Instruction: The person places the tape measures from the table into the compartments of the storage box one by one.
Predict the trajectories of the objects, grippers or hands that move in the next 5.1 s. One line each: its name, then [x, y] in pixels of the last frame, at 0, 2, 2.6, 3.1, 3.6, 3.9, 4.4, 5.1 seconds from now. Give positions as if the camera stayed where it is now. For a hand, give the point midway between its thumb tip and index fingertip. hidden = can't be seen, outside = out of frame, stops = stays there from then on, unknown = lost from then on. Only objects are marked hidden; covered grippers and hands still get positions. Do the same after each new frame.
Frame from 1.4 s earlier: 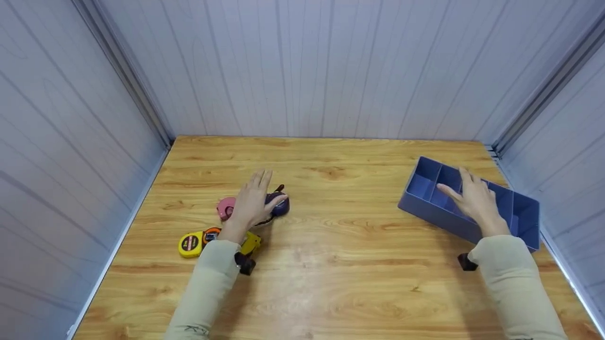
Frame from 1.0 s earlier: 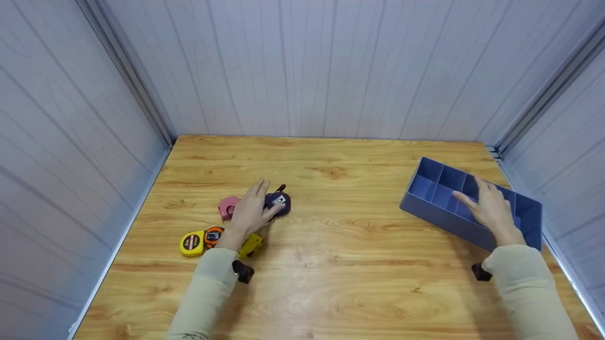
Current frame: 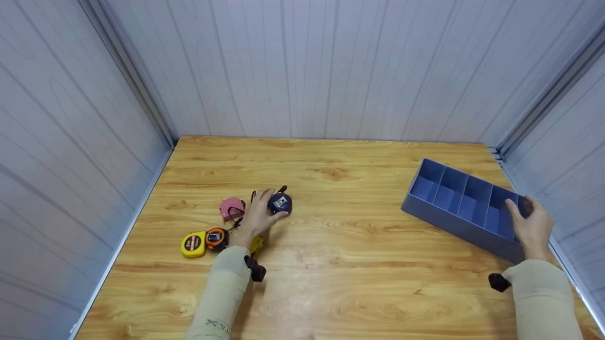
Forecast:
blue five-compartment storage box: [472, 208] [472, 208] hidden hidden hidden [466, 211] [459, 211] [446, 211]
right hand: [517, 196] [537, 231] unknown

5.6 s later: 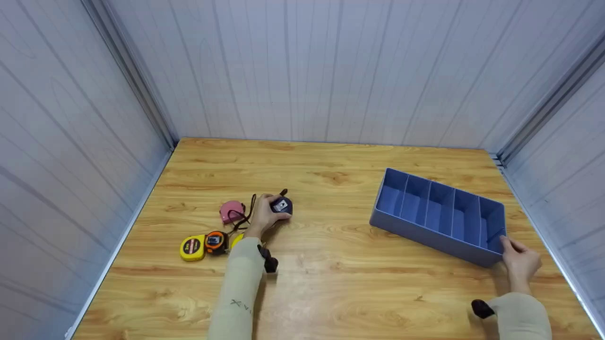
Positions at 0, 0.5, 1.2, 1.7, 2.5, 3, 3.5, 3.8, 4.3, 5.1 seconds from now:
blue five-compartment storage box: [438, 215] [424, 214] [412, 213] [402, 211] [389, 212] [381, 212] [375, 212] [370, 212] [362, 210] [361, 210]
right hand: [499, 234] [485, 228] [473, 224] [462, 221] [448, 218] [439, 217] [432, 215] [427, 214] [420, 211] [419, 212]

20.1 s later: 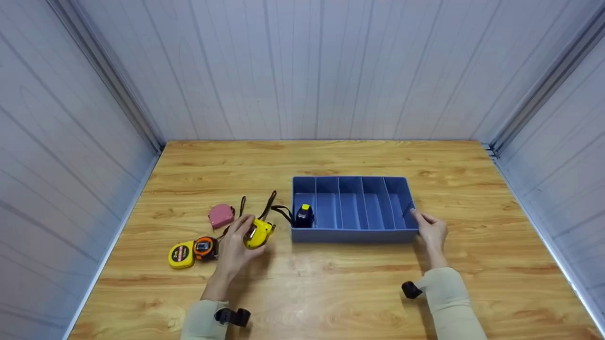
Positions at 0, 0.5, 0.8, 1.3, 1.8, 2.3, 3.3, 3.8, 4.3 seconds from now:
yellow tape measure with metal clip and black strap: [257, 233] [265, 226] [273, 222] [282, 217] [293, 211] [303, 207] [320, 198] [324, 199] [326, 200]
left hand: [257, 229] [266, 221] [273, 217] [284, 211] [294, 205] [304, 202] [319, 195] [323, 197] [324, 197]

